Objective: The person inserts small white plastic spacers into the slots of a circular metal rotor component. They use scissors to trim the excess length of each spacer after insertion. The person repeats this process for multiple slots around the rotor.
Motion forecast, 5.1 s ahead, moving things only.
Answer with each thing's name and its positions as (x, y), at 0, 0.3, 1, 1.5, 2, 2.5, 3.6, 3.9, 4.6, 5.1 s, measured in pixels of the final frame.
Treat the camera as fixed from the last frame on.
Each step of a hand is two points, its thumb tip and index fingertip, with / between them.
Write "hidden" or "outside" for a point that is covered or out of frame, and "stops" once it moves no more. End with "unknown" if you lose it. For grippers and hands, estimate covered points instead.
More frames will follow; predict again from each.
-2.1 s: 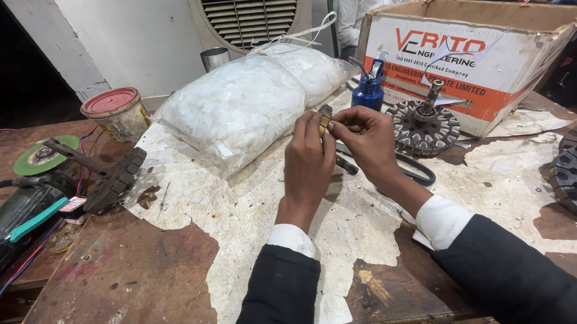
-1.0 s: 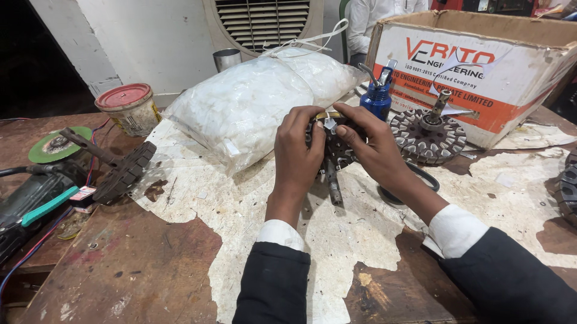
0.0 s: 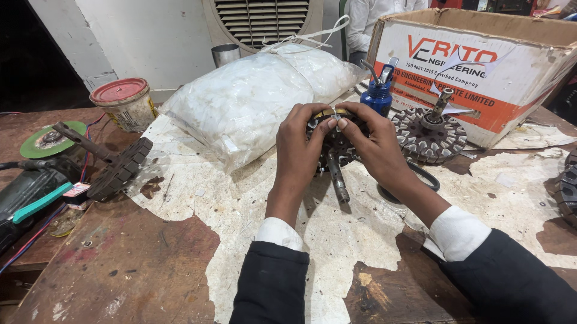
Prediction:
slotted metal rotor with shaft: (331, 140) (332, 141) (336, 141) (337, 142) (345, 141) (344, 138) (360, 140) (346, 147) stops
small white plastic spacer: (333, 121) (335, 122) (343, 124) (341, 123) (348, 124) (348, 121) hidden hidden hidden hidden
left hand: (333, 120)/(328, 109) (334, 119)/(330, 107) (346, 127)/(337, 109) (334, 117)/(338, 110) (352, 124)/(346, 112) (350, 121)/(345, 109) (353, 130)/(351, 126) (342, 141)/(328, 127) (238, 161)/(237, 152) (253, 157)/(240, 146)
right hand: (341, 121)/(335, 109) (342, 121)/(337, 109) (349, 123)/(338, 109) (350, 123)/(339, 109) (352, 131)/(347, 107) (351, 129)/(348, 105) (366, 147)/(374, 123) (356, 151)/(362, 133) (364, 150)/(370, 131) (364, 149)/(370, 131)

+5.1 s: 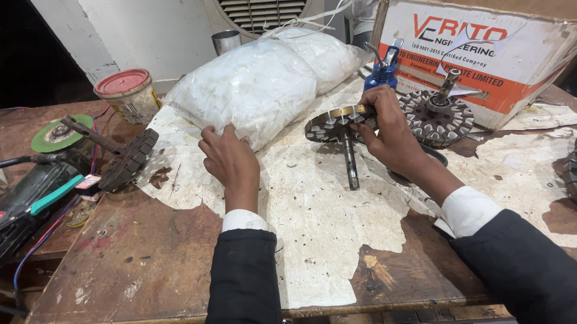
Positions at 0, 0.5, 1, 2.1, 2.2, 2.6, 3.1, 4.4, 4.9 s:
slotted metal rotor with shaft: (343, 124) (348, 126) (343, 129) (322, 148) (321, 146) (316, 144) (318, 146) (303, 155) (309, 153)
small white plastic spacer: hidden hidden hidden (321, 139) (324, 133) (320, 131) (320, 136) (307, 147) (309, 142)
left hand: (245, 140)/(231, 129) (249, 137)/(234, 124) (232, 139)/(227, 138) (319, 133)/(314, 120) (317, 130)/(314, 120) (316, 136)/(317, 129) (316, 138)/(317, 134) (304, 142)/(307, 143) (309, 143)/(304, 129)
right hand: (359, 127)/(365, 106) (361, 128)/(369, 107) (357, 132)/(363, 112) (329, 139)/(326, 133) (333, 133)/(332, 129) (326, 135)/(327, 127) (333, 138)/(332, 139) (314, 145)/(313, 145) (315, 138)/(317, 130)

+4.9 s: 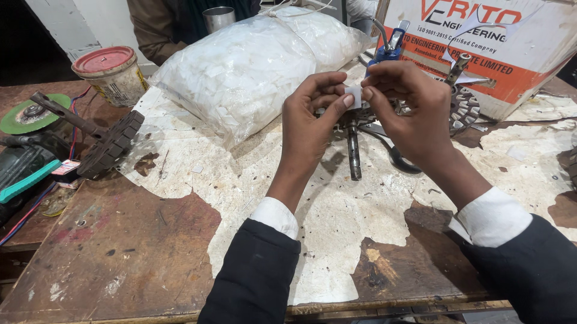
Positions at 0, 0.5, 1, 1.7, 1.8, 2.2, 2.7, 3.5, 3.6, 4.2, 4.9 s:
slotted metal rotor with shaft: (350, 117) (352, 106) (354, 93) (368, 98) (365, 100) (362, 101) (364, 105) (357, 94) (351, 95) (357, 89) (356, 89)
small white plastic spacer: (353, 97) (355, 77) (359, 69) (370, 81) (367, 86) (366, 80) (372, 83) (386, 70) (379, 76) (380, 76) (367, 84)
left hand: (352, 100)/(345, 77) (355, 81)/(347, 70) (348, 68)/(353, 56) (360, 79)/(363, 68) (357, 82)/(360, 74) (360, 78)/(370, 69) (374, 92)/(369, 87) (366, 89)/(362, 66) (355, 87)/(354, 72) (359, 92)/(359, 70) (363, 81)/(354, 70)
right hand: (366, 90)/(370, 75) (369, 85)/(367, 63) (374, 71)/(370, 58) (373, 96)/(374, 63) (371, 101)/(371, 72) (377, 88)/(375, 73) (376, 91)/(373, 82) (392, 77)/(392, 65) (386, 84)/(385, 72) (385, 81)/(390, 73) (376, 84)/(379, 81)

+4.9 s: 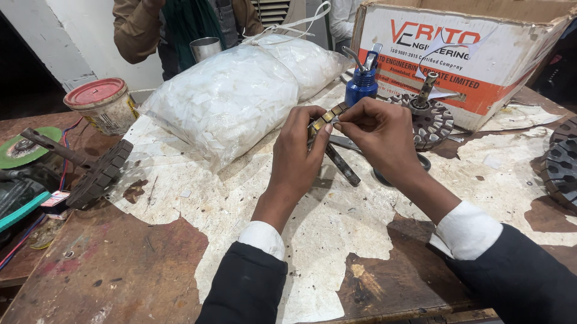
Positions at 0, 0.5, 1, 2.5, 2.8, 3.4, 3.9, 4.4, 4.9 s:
slotted metal rotor with shaft: (325, 129) (318, 128) (318, 135) (322, 140) (324, 141) (329, 146) (321, 136) (328, 148) (327, 156)
small white plastic spacer: (334, 123) (323, 126) (327, 122) (348, 118) (347, 119) (348, 131) (347, 111) (338, 108) (325, 110)
left hand: (328, 123)/(322, 114) (315, 122)/(313, 111) (311, 117)/(310, 110) (306, 110)/(302, 110) (319, 112)/(305, 110) (349, 146)/(315, 108) (328, 123)/(321, 104) (304, 109)/(320, 113) (320, 114)/(321, 96)
right hand: (340, 123)/(342, 121) (331, 125)/(334, 122) (332, 124)/(336, 121) (354, 119)/(354, 111) (353, 123)/(352, 115) (355, 135)/(352, 126) (351, 118)/(349, 108) (342, 113)/(342, 103) (329, 124)/(328, 100)

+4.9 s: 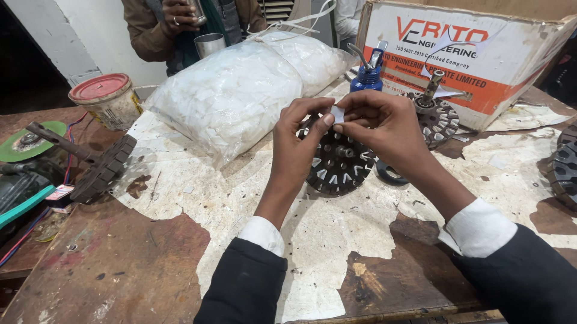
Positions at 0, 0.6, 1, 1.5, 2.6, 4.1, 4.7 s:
slotted metal rotor with shaft: (339, 153) (342, 146) (351, 137) (351, 131) (348, 134) (344, 147) (340, 148)
small white plastic spacer: (337, 114) (334, 103) (346, 95) (345, 86) (343, 101) (350, 107) (337, 115)
left hand: (334, 118)/(335, 103) (331, 105)/(326, 100) (341, 102)/(337, 88) (340, 93)/(336, 84) (333, 107)/(340, 99) (314, 108)/(314, 90) (315, 107)/(331, 116)
right hand: (340, 126)/(340, 106) (346, 113)/(341, 99) (359, 99)/(354, 92) (357, 90)/(352, 86) (355, 98)/(349, 94) (356, 118)/(356, 102) (346, 120)/(343, 111)

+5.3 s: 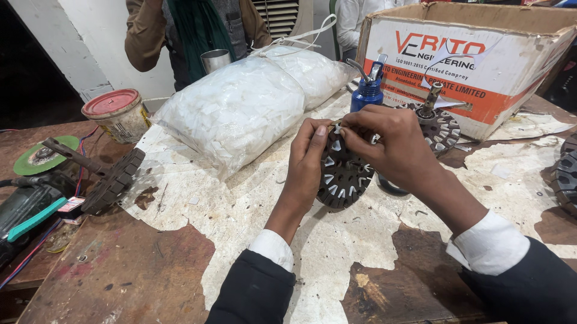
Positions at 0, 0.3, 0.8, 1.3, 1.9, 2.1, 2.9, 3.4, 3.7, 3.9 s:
left hand: (323, 125)/(336, 129) (325, 127)/(336, 130) (329, 126)/(341, 129) (325, 129)/(338, 132) (330, 130)/(343, 132) (330, 129)/(342, 131) (332, 132)/(344, 135) (352, 142)/(345, 131) (346, 138)/(342, 132) (342, 138)/(339, 130)
right hand: (345, 132)/(346, 123) (346, 132)/(349, 124) (347, 129)/(349, 121) (343, 137)/(343, 128) (351, 139)/(350, 128) (355, 138)/(349, 128) (351, 134)/(355, 128) (343, 159)/(341, 129) (341, 167)/(343, 130) (337, 166)/(344, 133)

